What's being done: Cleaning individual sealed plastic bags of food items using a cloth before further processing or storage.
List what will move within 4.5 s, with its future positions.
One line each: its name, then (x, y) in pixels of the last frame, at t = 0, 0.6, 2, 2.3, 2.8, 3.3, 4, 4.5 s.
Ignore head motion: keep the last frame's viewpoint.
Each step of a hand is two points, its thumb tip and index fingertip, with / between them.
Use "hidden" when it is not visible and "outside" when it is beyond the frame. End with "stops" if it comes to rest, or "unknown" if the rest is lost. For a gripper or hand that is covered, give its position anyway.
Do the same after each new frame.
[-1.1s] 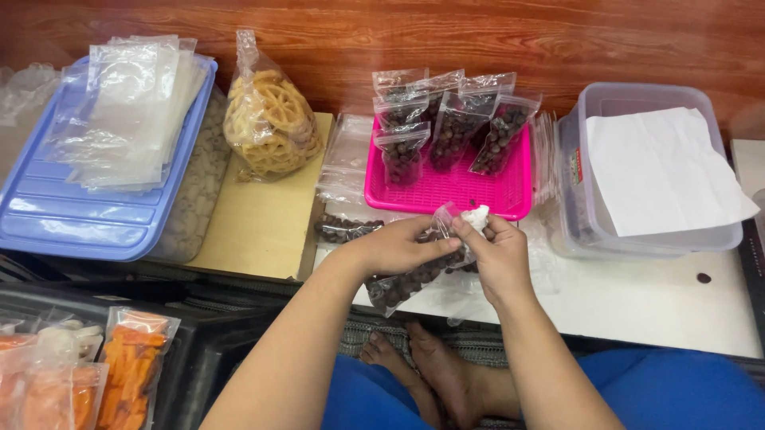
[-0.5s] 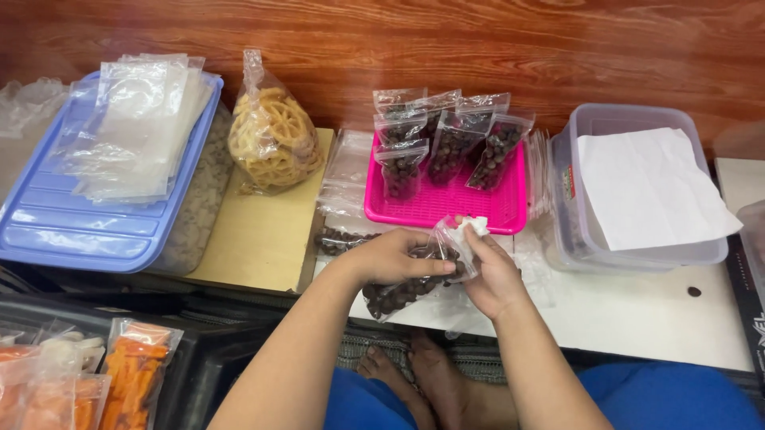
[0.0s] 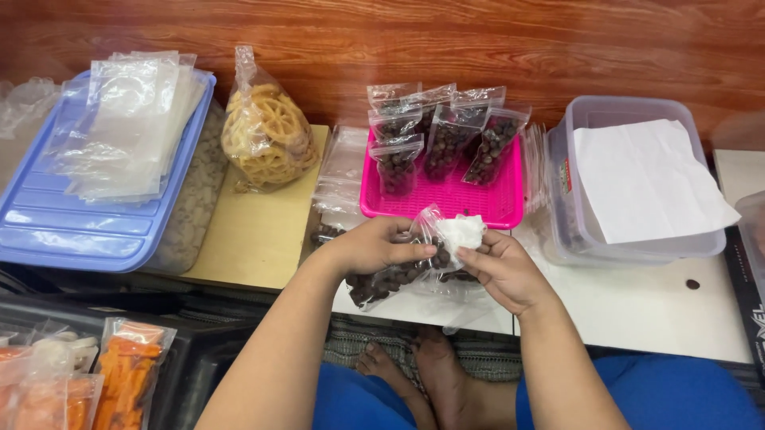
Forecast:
clear bag of dark brown snack balls: (400, 272) (409, 272) (403, 271) (399, 273) (414, 262) (419, 262) (411, 270) (409, 268)
left hand: (439, 253)/(433, 243) (434, 284)/(437, 257) (431, 281)/(433, 254) (434, 281)/(433, 254) (440, 243)/(433, 235) (438, 237)/(432, 225) (440, 234)/(442, 237) (443, 234)/(445, 239)
right hand: (455, 246)/(450, 232) (456, 249)/(437, 241) (448, 251)/(451, 234) (442, 256)/(453, 234) (447, 242)/(458, 226) (444, 237)/(461, 225) (454, 237)/(470, 204) (455, 239)/(468, 200)

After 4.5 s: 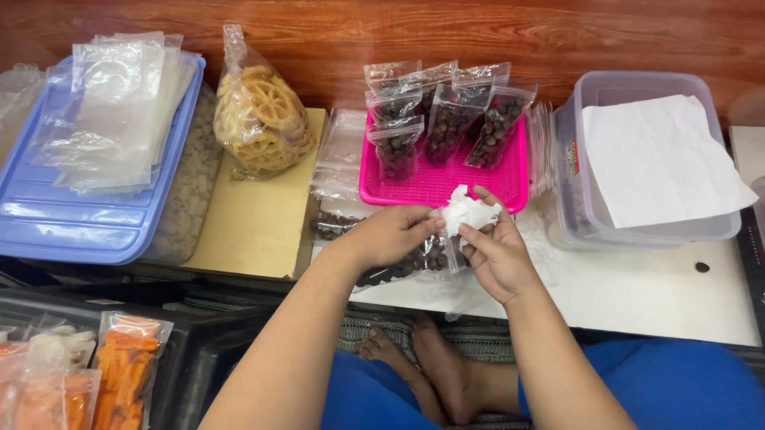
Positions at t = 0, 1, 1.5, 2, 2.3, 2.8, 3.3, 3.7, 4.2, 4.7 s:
clear bag of dark brown snack balls: (410, 258) (398, 245) (404, 249) (408, 252) (402, 249) (399, 246) (404, 251) (395, 265) (394, 266) (392, 257)
crumpled white cloth: (469, 213) (460, 225) (462, 217) (464, 212) (458, 231) (456, 225) (455, 222) (466, 224) (464, 227) (413, 231)
left hand: (445, 223)/(447, 227) (420, 206)/(424, 215) (427, 212)/(429, 222) (434, 220)/(436, 228) (425, 213)/(428, 221) (419, 211)/(421, 219) (423, 214)/(422, 225) (444, 244)/(441, 227) (442, 251)/(438, 220) (412, 191)/(428, 175)
right hand: (457, 227)/(471, 187) (452, 245)/(462, 199) (455, 237)/(468, 194) (453, 232)/(463, 207) (454, 250)/(458, 217) (451, 240)/(454, 220) (432, 234)/(435, 225) (438, 230)/(441, 216) (435, 237)/(442, 227) (415, 251)/(416, 215)

